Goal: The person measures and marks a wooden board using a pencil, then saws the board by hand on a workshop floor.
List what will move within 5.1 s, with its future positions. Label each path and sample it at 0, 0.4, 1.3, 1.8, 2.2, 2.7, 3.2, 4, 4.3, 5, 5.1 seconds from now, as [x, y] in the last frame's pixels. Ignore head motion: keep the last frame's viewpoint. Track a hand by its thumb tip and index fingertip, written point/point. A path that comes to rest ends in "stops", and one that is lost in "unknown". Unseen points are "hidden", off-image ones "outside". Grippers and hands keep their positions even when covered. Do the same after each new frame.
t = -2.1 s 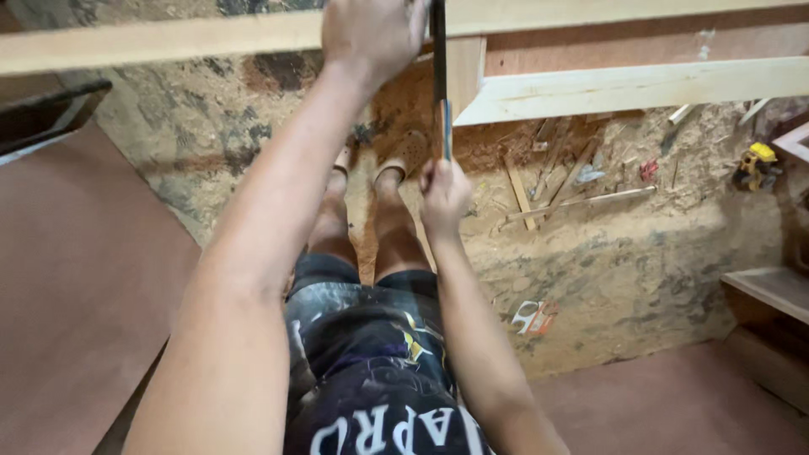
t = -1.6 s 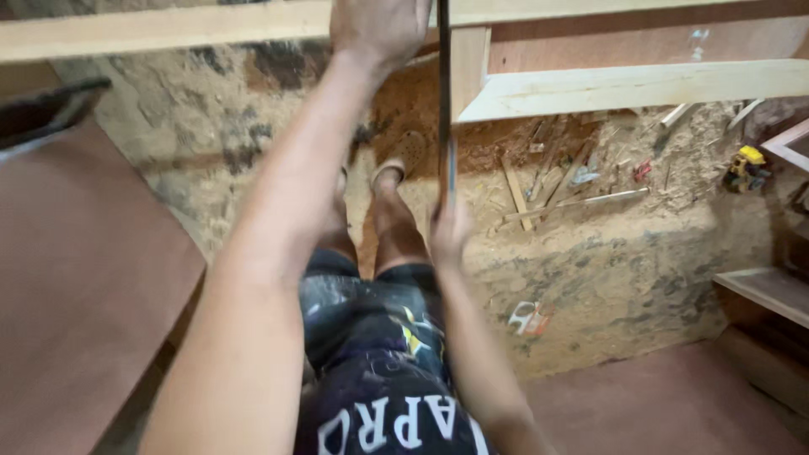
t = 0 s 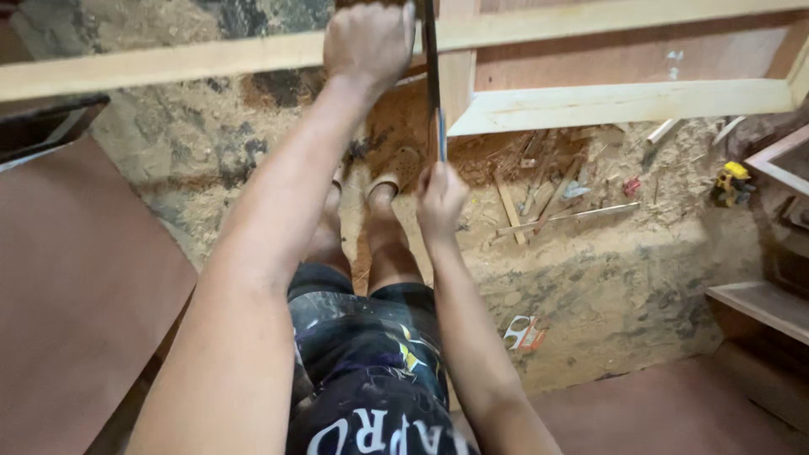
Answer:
hand saw with orange and black handle: [435, 88] [431, 113] [434, 89] [432, 73] [421, 94] [407, 131] [489, 287] outside outside outside outside
pale wooden strip: [190, 61] [188, 59] [195, 66] [181, 40] [175, 68] [205, 100] [287, 89] outside stops
pale wooden strip: [607, 18] [612, 28] [625, 27] [602, 8] [609, 25] [622, 36] [622, 36] [622, 36] [576, 84] [592, 122] [597, 126]
left hand: [414, 11]/[389, 54] [410, 9]/[388, 49] [414, 13]/[394, 47] outside/[387, 28] [399, 10]/[375, 48] [367, 37]/[357, 83] [496, 59]/[462, 86] outside [492, 113]/[491, 105] [528, 136]/[535, 109] [532, 144]/[537, 113]
right hand: [439, 182]/[431, 189] [439, 206]/[427, 221] [441, 181]/[428, 198] [439, 164]/[428, 184] [434, 190]/[421, 209] [423, 213]/[412, 231] [489, 315]/[498, 316] [724, 118]/[723, 111] outside [617, 122]/[623, 109] [615, 143]/[627, 117]

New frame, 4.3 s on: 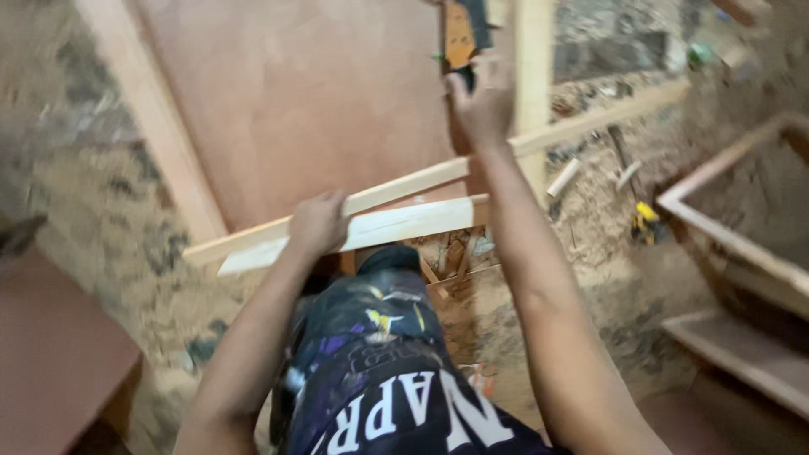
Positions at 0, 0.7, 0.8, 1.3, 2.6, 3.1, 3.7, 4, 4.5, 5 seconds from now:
hand saw with orange and black handle: [464, 19] [463, 49] stops
green pencil: [486, 59] [486, 59] [486, 59] [486, 59] [479, 94] [471, 97] [490, 88] [545, 142] [567, 174] [544, 172]
pale wooden strip: [436, 174] [463, 202] [467, 205] [473, 199] [452, 211] [446, 218] [449, 218] [462, 211] [440, 215] [443, 216]
left hand: [345, 209]/[344, 203] [383, 224]/[385, 202] [387, 230]/[386, 205] [394, 224]/[377, 215] [387, 223]/[376, 211] [388, 226]/[377, 213] [394, 228]/[383, 212] [391, 227]/[379, 215] stops
right hand: [452, 76]/[472, 67] [459, 206]/[462, 195] [463, 223]/[467, 200] [462, 207]/[455, 193] [498, 105]/[501, 99] [491, 105]/[495, 100] [503, 115]/[505, 112] [552, 158]/[540, 144] [562, 167]/[555, 165] [525, 180]/[526, 182]

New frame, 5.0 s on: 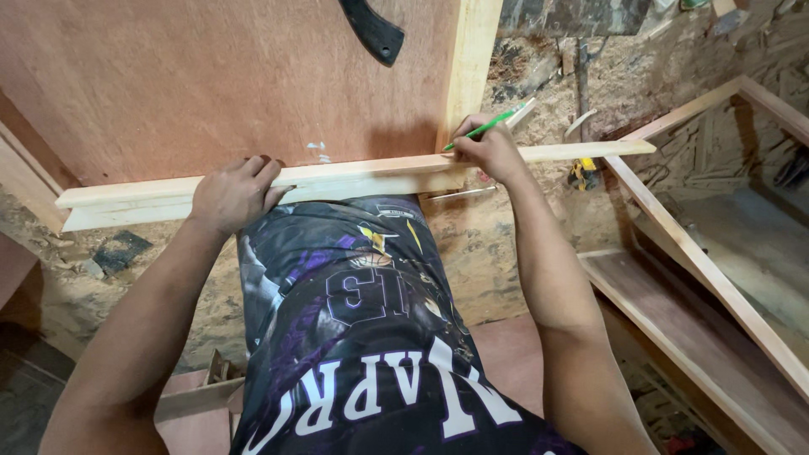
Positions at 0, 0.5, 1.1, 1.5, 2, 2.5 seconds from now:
hand saw with orange and black handle: [369, 23] [369, 23] [369, 23] [369, 23] outside [453, 183]
green pencil: [483, 128] [481, 127] [486, 126] [435, 20] outside outside
left hand: [288, 188]/[276, 171] [289, 189]/[277, 169] [291, 189]/[278, 170] [285, 193]/[276, 165] [301, 198]/[291, 161] [342, 183]/[339, 163]
right hand: [458, 141]/[459, 143] [456, 139]/[455, 145] [460, 136]/[458, 141] [430, 48]/[428, 41] [333, 34]/[349, 8] [425, 225]/[427, 230]

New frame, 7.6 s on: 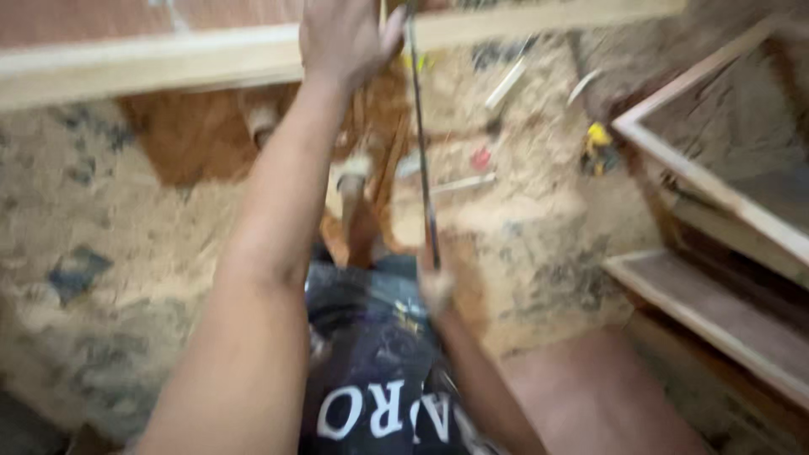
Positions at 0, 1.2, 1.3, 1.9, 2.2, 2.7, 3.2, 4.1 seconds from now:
hand saw with orange and black handle: [422, 152] [435, 90] [432, 153] [429, 110] [435, 180] [457, 192] [484, 4] outside
pale wooden strip: [291, 53] [309, 65] [307, 68] [300, 83] [194, 97] [203, 136] [163, 6] hidden
left hand: [397, 12]/outside [395, 23]/outside [394, 26]/outside [398, 32]/outside [400, 30]/outside [399, 38]/outside [221, 32]/outside unknown
right hand: [433, 215]/[426, 224] [432, 195]/[428, 196] [433, 231]/[431, 229] [430, 203]/[426, 206] [441, 233]/[433, 243] [458, 253]/[455, 268] [476, 117]/[472, 135] outside

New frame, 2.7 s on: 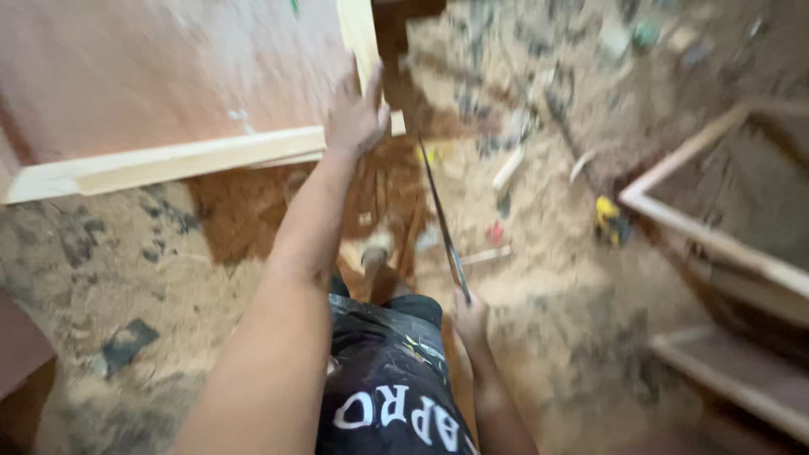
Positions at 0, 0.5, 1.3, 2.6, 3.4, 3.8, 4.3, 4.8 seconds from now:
hand saw with orange and black handle: [440, 215] [429, 64] outside outside stops
pale wooden strip: [243, 154] [210, 73] outside stops
very long wooden strip: hidden outside outside outside outside outside outside [544, 44]
left hand: [385, 108]/[376, 61] [260, 115]/[248, 77] outside [404, 31]/[374, 40] [611, 152]/[579, 149] [385, 162]/[382, 147] [337, 170]/[307, 126] [338, 155]/[311, 141]
right hand: [457, 289]/[456, 304] [448, 156]/[448, 173] [331, 55]/[347, 60] [423, 52]/[452, 30] [326, 25]/[337, 40] outside outside outside/[574, 5]

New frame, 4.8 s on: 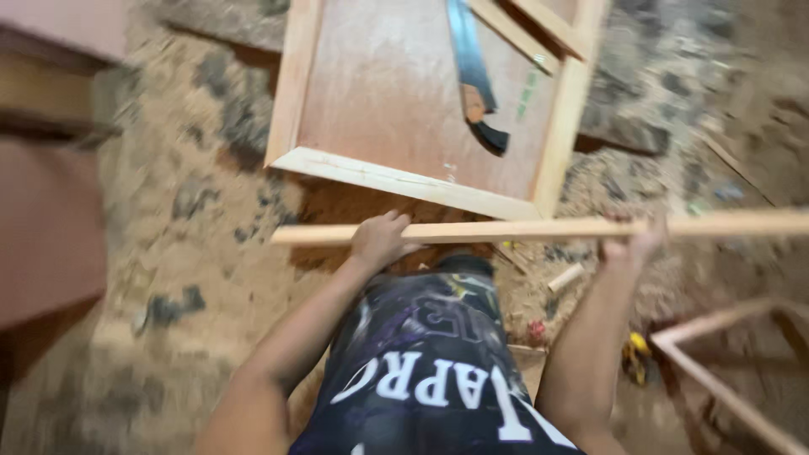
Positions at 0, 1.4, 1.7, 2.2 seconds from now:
very long wooden strip: [619, 227] [585, 220] [591, 227] [591, 214]
left hand: [424, 246]/[406, 227] [432, 216]/[404, 190] [429, 215]/[410, 186] [428, 210]/[404, 188]
right hand: [670, 204]/[651, 206] [592, 220]/[580, 230] [583, 226]/[573, 233] [583, 226]/[572, 235]

